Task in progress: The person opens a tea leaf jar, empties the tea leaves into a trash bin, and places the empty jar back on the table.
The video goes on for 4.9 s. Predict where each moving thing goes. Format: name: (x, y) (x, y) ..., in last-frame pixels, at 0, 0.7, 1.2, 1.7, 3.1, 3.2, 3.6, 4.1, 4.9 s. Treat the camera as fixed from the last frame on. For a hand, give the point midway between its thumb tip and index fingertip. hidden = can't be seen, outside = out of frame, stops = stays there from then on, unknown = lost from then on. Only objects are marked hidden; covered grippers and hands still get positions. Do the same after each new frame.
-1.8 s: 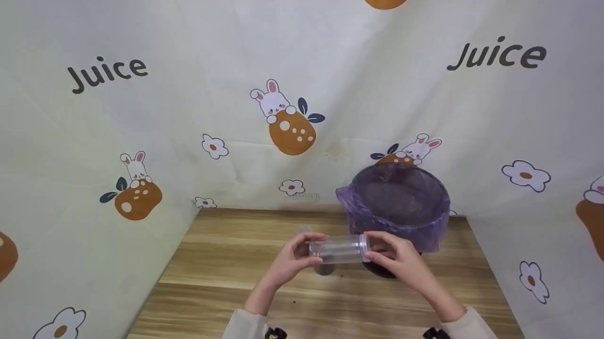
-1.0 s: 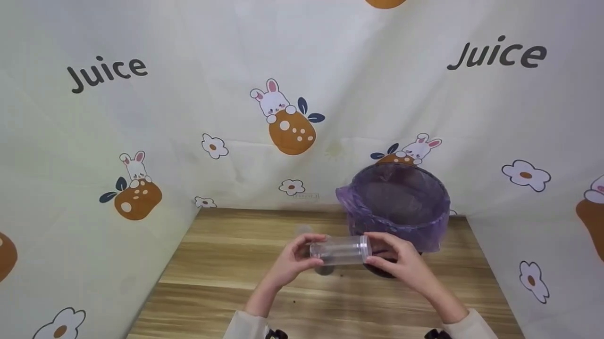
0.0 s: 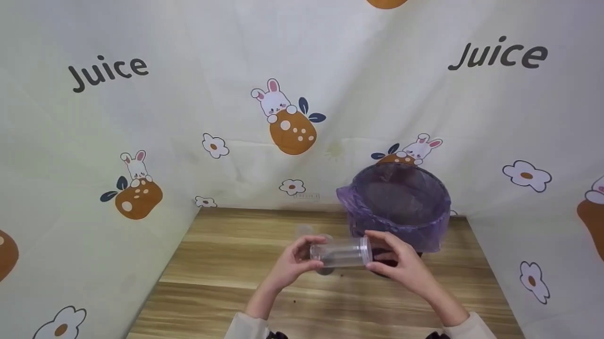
left hand: (320, 255) (320, 256) (321, 257) (322, 258) (323, 260) (324, 260) (325, 262) (328, 264) (334, 265)

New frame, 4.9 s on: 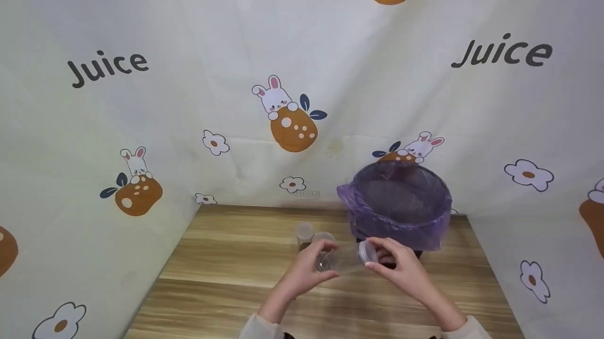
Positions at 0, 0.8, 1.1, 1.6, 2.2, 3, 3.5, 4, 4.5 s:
empty slim clear plastic jar: (343, 257) (342, 259) (342, 259) (339, 257) (318, 240) (285, 241) (284, 254) (285, 261) (284, 260)
small translucent screw lid: (367, 253) (366, 255) (365, 255) (359, 251) (328, 228) (284, 232) (283, 246) (283, 253) (282, 252)
left hand: (335, 263) (336, 265) (336, 265) (331, 261) (311, 244) (280, 250) (280, 263) stops

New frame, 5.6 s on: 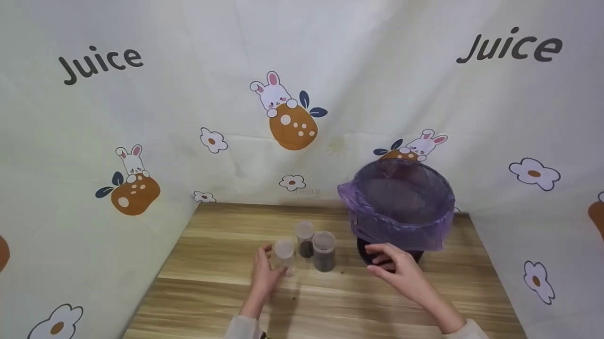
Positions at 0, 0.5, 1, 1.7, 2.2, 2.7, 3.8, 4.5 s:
wide clear jar of tea leaves: (324, 252) (324, 252) (324, 252) (324, 252) (324, 252) (327, 255) (335, 253) (347, 257)
wide clear screw lid: (324, 240) (324, 240) (324, 240) (324, 240) (324, 240) (327, 243) (340, 242) (363, 252)
left hand: (275, 259) (278, 251) (287, 244) (308, 244) (318, 250) (320, 249) (333, 246) (354, 253)

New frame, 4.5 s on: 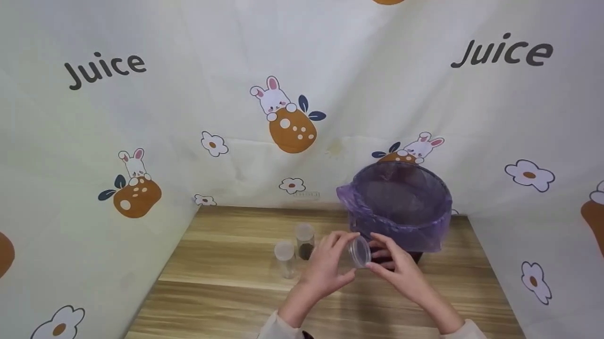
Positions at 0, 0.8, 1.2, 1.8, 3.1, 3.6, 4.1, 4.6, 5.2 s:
wide clear screw lid: (361, 251) (365, 256) (370, 255) (376, 250) stops
left hand: (353, 254) (359, 260) (348, 257) (327, 252) (323, 251) stops

